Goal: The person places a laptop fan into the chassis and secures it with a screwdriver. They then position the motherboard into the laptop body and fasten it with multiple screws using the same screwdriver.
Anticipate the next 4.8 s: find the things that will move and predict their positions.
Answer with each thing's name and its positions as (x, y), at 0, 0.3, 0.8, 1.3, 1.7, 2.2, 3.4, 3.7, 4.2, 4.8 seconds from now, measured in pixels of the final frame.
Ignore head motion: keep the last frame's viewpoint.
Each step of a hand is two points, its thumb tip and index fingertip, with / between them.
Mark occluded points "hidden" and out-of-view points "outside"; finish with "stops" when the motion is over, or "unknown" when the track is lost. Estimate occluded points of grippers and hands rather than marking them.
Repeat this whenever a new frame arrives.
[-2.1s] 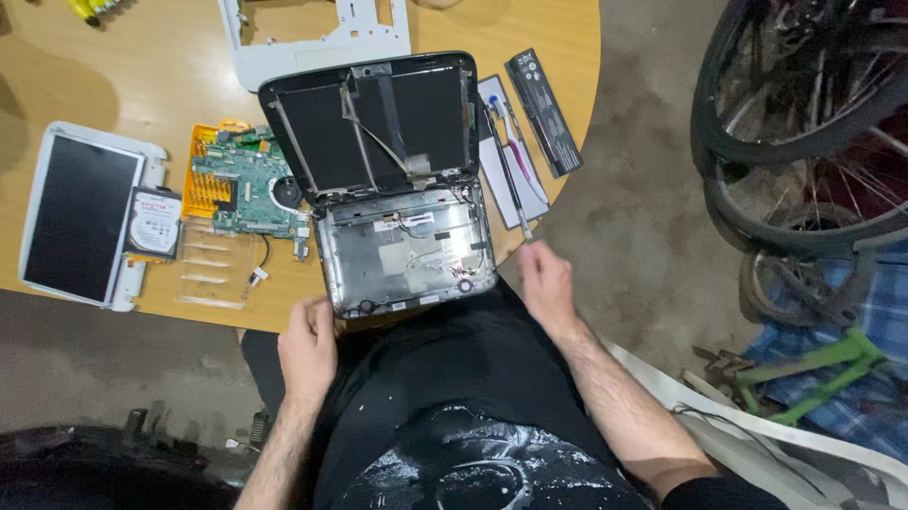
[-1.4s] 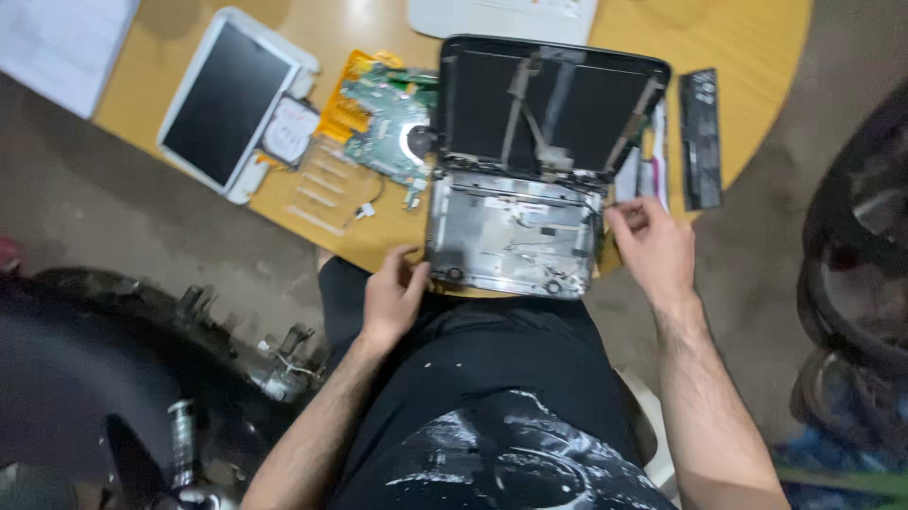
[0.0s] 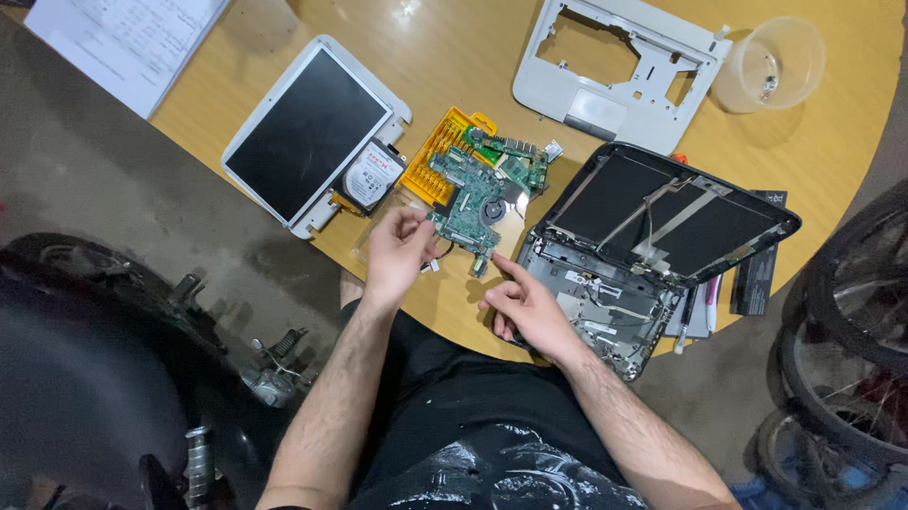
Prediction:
green motherboard: (471, 201) (426, 220) (404, 216) (403, 213) (404, 210) (395, 201) (419, 149) stops
black laptop fan with metal plate: (498, 210) (498, 210) (496, 200) (495, 216) (501, 246) (504, 289) (495, 312) (510, 330) (554, 351) (560, 350)
left hand: (427, 225)/(425, 220) (391, 244)/(388, 236) (367, 249)/(360, 241) (373, 252)/(359, 230) (369, 241)/(354, 226) (363, 231)/(360, 221) (463, 298)/(460, 282) (496, 342)/(483, 309) (554, 380)/(555, 363) (545, 356)/(551, 342)
right hand: (490, 294)/(497, 257) (497, 261)/(496, 241) (477, 240)/(482, 197) (500, 251)/(491, 224) (505, 276)/(495, 249) (501, 312)/(499, 287) (488, 351)/(492, 329) (525, 359)/(535, 349) (588, 361)/(591, 356) (620, 379)/(617, 357)

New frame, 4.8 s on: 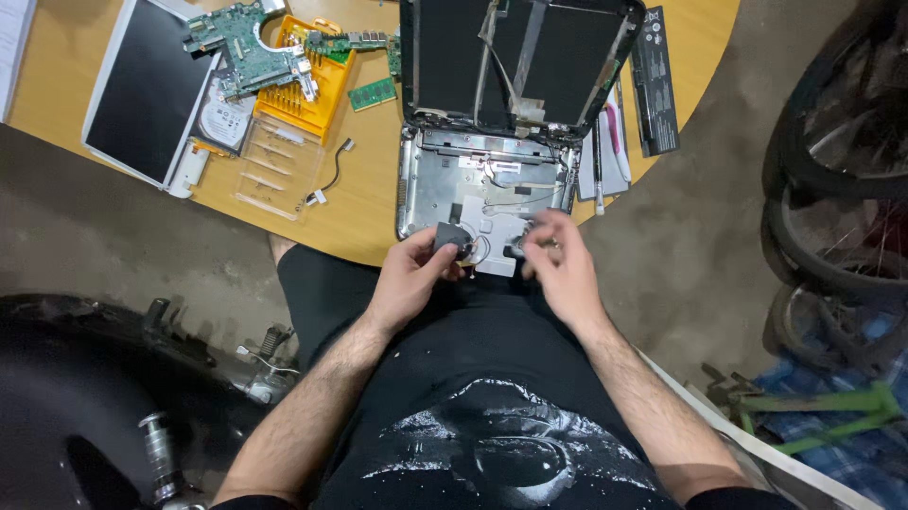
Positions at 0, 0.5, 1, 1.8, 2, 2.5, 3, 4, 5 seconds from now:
open black laptop chassis: (502, 125) (502, 125) (502, 125) (502, 125) (502, 125) (502, 125) (502, 125) (492, 121) (358, 166)
black laptop fan with metal plate: (475, 242) (452, 239) (439, 211) (425, 193) (423, 193) (422, 195) (426, 191) (440, 199) (320, 265)
left hand: (451, 247)/(457, 232) (443, 244)/(451, 248) (405, 223)/(396, 202) (399, 221)/(396, 193) (399, 221)/(397, 193) (399, 221)/(396, 192) (400, 223)/(415, 191) (418, 199)/(428, 189) (302, 274)/(281, 245)
right hand: (531, 247)/(525, 227) (460, 261)/(456, 223) (462, 240)/(453, 202) (445, 217)/(441, 185) (440, 216)/(438, 186) (440, 220)/(433, 187) (467, 211)/(466, 202) (582, 190)/(584, 185) (482, 241)/(490, 213)

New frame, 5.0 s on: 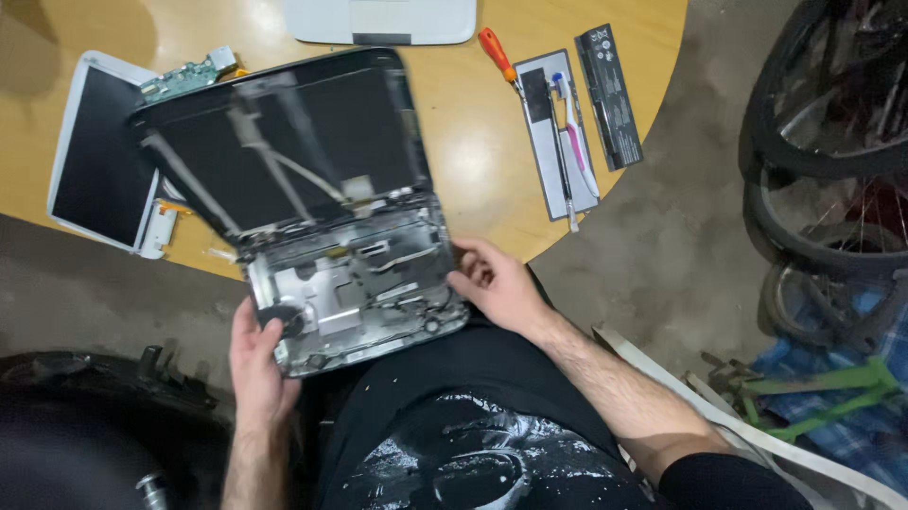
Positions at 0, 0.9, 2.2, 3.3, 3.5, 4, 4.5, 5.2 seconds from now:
open black laptop chassis: (324, 215) (377, 146) (441, 154) stops
black laptop fan with metal plate: (298, 312) (349, 242) (379, 245) hidden hidden hidden (375, 237) (398, 211)
orange-handled screwdriver: (504, 65) (504, 65) (546, 214) (274, 209) (263, 210) (266, 199) (485, 194) (461, 202)
left hand: (280, 324)/(258, 296) (332, 246)/(310, 224) (373, 244)/(347, 212) (371, 258)/(375, 265) (358, 252)/(364, 269) (379, 260)/(381, 263) (371, 246)/(373, 234) (413, 237)/(417, 228)
right hand: (456, 274)/(462, 245) (497, 132)/(498, 136) (521, 224)/(537, 217) (264, 221)/(270, 198) (254, 221)/(259, 198) (254, 210)/(262, 188) (484, 178)/(499, 177) (449, 209)/(479, 182)

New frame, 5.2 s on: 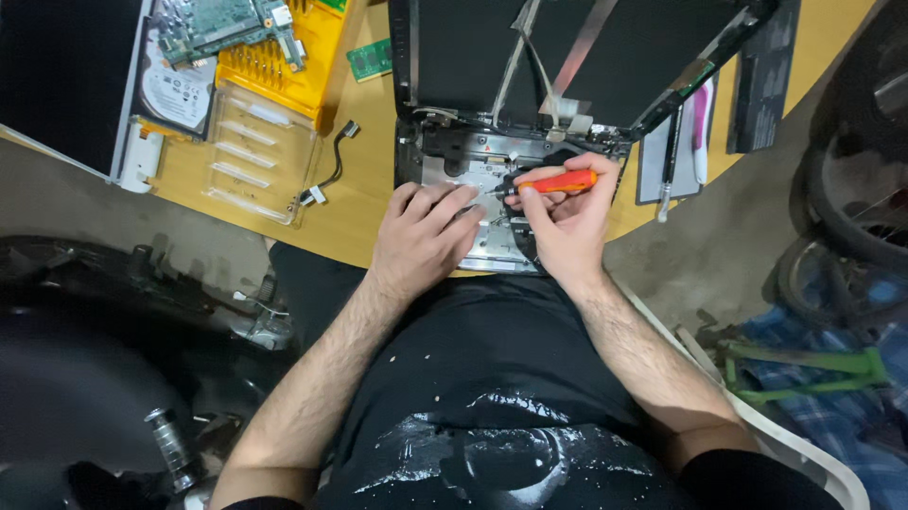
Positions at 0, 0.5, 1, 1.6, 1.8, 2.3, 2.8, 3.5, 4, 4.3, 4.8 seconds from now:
orange-handled screwdriver: (545, 184) (540, 180) (539, 178) (539, 177) (538, 177) (538, 175) (540, 177) (533, 197) (516, 204) (503, 200) (493, 196)
left hand: (476, 218)/(483, 209) (479, 212)/(477, 206) (481, 211)/(480, 196) stops
right hand: (526, 188)/(573, 161) (516, 182)/(559, 161) (517, 177)/(559, 158) (515, 177)/(557, 159) (515, 178)/(555, 159) (515, 175)/(555, 157) (516, 176)/(555, 158) (504, 193)/(545, 181) (493, 196)/(516, 191) (493, 198)/(507, 198) (494, 205)/(517, 206)

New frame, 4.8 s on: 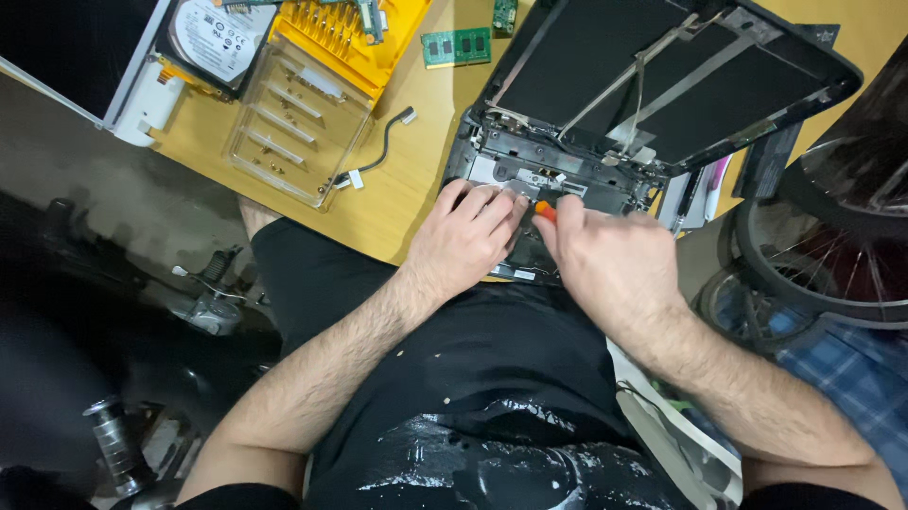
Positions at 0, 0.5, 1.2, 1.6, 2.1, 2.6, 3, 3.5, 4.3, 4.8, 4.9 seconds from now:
right hand: (547, 220)/(568, 224) (537, 226)/(571, 223) (542, 218)/(541, 195) (546, 214)/(545, 197) (547, 219)/(540, 201) (553, 210)/(562, 206) (546, 205)/(563, 205) (554, 218)/(569, 215) (538, 221)/(558, 216) (544, 217)/(564, 218) (553, 209)/(577, 221)

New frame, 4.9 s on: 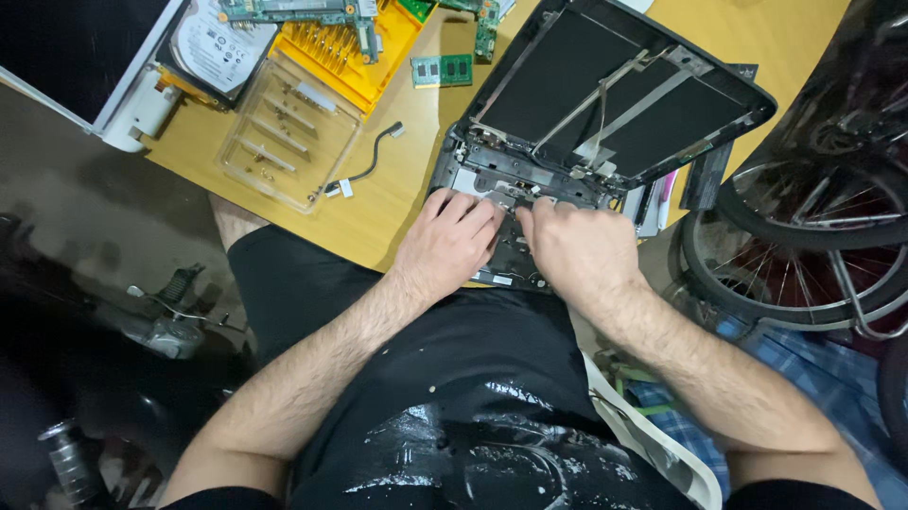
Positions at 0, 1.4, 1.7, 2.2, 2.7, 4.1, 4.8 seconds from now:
black laptop fan with metal plate: (470, 186) (469, 184) (469, 186) (478, 192) (466, 234) (457, 229) (455, 229)
orange-handled screwdriver: (521, 214) (518, 211) (518, 211) (559, 263) (545, 291) (525, 236) (532, 227)
left hand: (494, 230)/(491, 220) (494, 231)/(493, 218) (494, 230)/(490, 219) (493, 231)/(500, 212) (467, 251)/(464, 218) (427, 236)/(444, 226) (451, 248)/(457, 236)
right hand: (528, 217)/(550, 228) (527, 217)/(533, 217) (526, 218)/(530, 216) (551, 270)/(559, 257) (535, 293)/(545, 285) (501, 254)/(500, 228) (534, 220)/(515, 217)

